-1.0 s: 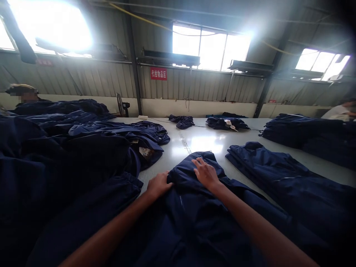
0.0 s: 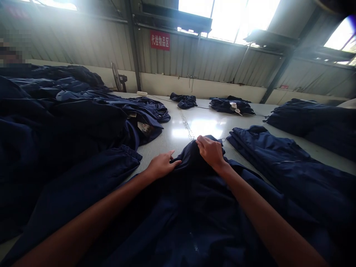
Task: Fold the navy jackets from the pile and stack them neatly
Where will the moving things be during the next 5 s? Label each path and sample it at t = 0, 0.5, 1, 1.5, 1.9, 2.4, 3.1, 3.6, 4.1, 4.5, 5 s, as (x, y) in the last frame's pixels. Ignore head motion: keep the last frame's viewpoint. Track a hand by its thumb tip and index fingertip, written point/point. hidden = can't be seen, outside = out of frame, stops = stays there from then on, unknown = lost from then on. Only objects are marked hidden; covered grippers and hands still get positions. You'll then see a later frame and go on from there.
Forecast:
navy hooded zip jacket: (192, 215) (188, 218) (182, 215) (186, 210) (185, 212) (187, 201) (193, 183) (194, 185) (191, 187) stops
left hand: (181, 161)/(175, 149) (180, 167)/(185, 155) (182, 149)/(180, 140) (177, 148)/(174, 146) (160, 138)/(158, 131) (167, 153)/(165, 142) (169, 133)/(165, 129) (171, 132)/(166, 129) (172, 135)/(168, 131) (180, 145)/(181, 139) (179, 145)/(179, 137)
right hand: (199, 143)/(198, 144) (192, 152)/(192, 144) (205, 142)/(200, 141) (203, 145)/(204, 138) (201, 147)/(200, 144) (203, 142)/(204, 140) (213, 129)/(214, 127) (204, 134)/(206, 132) (205, 136)/(205, 134) (199, 140)/(198, 137) (199, 140)/(199, 136)

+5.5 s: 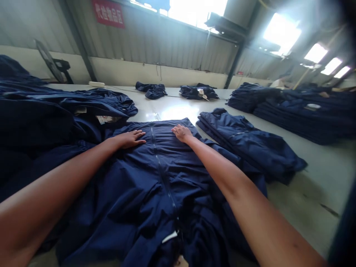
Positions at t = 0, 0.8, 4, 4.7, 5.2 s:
navy hooded zip jacket: (164, 185) (164, 185) hidden (158, 192) (159, 183)
left hand: (146, 142)/(146, 134) (219, 188)/(220, 177) unknown
right hand: (173, 129)/(172, 130) (256, 199)/(263, 180) (248, 170)/(251, 151) (229, 161)/(226, 158) (245, 164)/(234, 161)

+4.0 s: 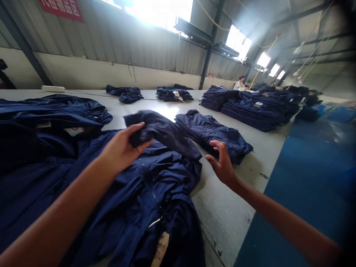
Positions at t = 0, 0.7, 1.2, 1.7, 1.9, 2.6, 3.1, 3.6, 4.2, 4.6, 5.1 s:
navy hooded zip jacket: hidden (142, 190) (143, 183) (143, 183) (143, 183) (143, 183) (143, 183) (143, 183) (115, 209) (84, 245) (128, 216)
right hand: (207, 159)/(209, 145) (200, 155)/(198, 152) (210, 155)/(203, 154) (185, 166)/(183, 156) (179, 153)/(176, 144) (180, 155)/(175, 148) (181, 154)/(176, 148) (180, 155)/(175, 151) (91, 172)/(94, 154) (11, 107)/(12, 120) (117, 83)/(116, 86)

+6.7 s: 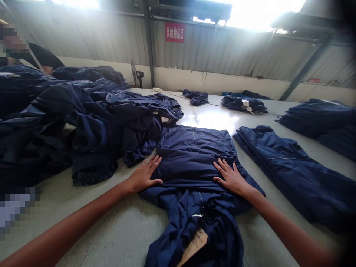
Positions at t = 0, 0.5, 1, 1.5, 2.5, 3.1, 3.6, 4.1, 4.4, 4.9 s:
navy hooded zip jacket: (195, 177) (195, 177) (195, 177) (195, 177) (195, 177) (195, 177) (195, 177) (199, 180) (200, 183) (200, 191)
left hand: (162, 182)/(162, 158) (140, 177)/(148, 166) (165, 164)/(169, 156) (165, 165)/(168, 155) (175, 158)/(175, 148) (173, 157)/(176, 152) outside/(173, 249) outside outside (186, 227)/(191, 229)
right hand: (213, 177)/(213, 163) (191, 173)/(188, 157) (168, 167)/(171, 156) (179, 168)/(181, 157) (223, 168)/(220, 160) (224, 167)/(220, 160) outside/(218, 248) outside outside (242, 229)/(232, 227)

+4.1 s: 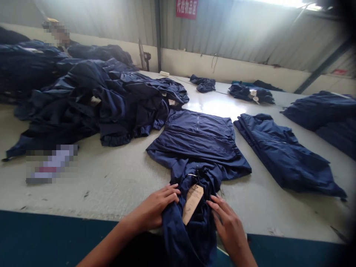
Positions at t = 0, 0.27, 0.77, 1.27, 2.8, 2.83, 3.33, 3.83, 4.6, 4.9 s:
navy hooded zip jacket: (197, 152) (197, 154) (197, 155) (195, 149) (198, 159) (198, 158) (198, 150) (193, 161) (191, 166) (194, 170)
left hand: (174, 217)/(180, 210) (178, 220)/(181, 210) (185, 161)/(188, 164) (185, 116)/(186, 119) (185, 146)/(190, 142) (185, 142)/(190, 137) (186, 130)/(185, 120) (183, 140)/(181, 131) (183, 156)/(182, 140) (179, 163)/(191, 150)
right hand: (216, 212)/(206, 203) (215, 211)/(206, 208) (223, 171)/(217, 172) (216, 121)/(216, 126) (221, 151)/(209, 141) (221, 151)/(209, 141) (210, 135)/(213, 127) (210, 144)/(213, 139) (204, 164)/(204, 150) (203, 166)/(195, 161)

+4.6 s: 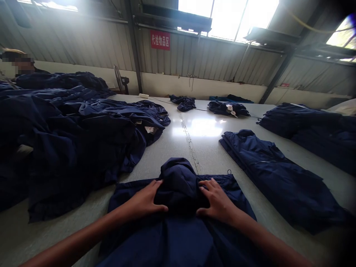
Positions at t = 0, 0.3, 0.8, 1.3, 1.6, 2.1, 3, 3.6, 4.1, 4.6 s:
navy hooded zip jacket: (181, 219) (184, 230) (187, 199) (180, 195) (179, 196) (180, 211) (179, 176) (181, 167) (183, 157) (184, 157)
left hand: (166, 210)/(165, 180) (161, 225)/(177, 195) (171, 155)/(180, 141) (172, 165)/(171, 157) (171, 174)/(172, 164) (171, 189)/(173, 176) (161, 210)/(168, 181) (156, 172)/(163, 173) (174, 164)/(169, 161) (175, 173)/(172, 171)
right hand: (196, 214)/(194, 190) (195, 222)/(183, 215) (209, 157)/(196, 156) (188, 160)/(189, 152) (190, 167)/(190, 159) (194, 180)/(193, 170) (208, 210)/(204, 185) (217, 172)/(210, 171) (197, 171)/(194, 166) (199, 171)/(199, 169)

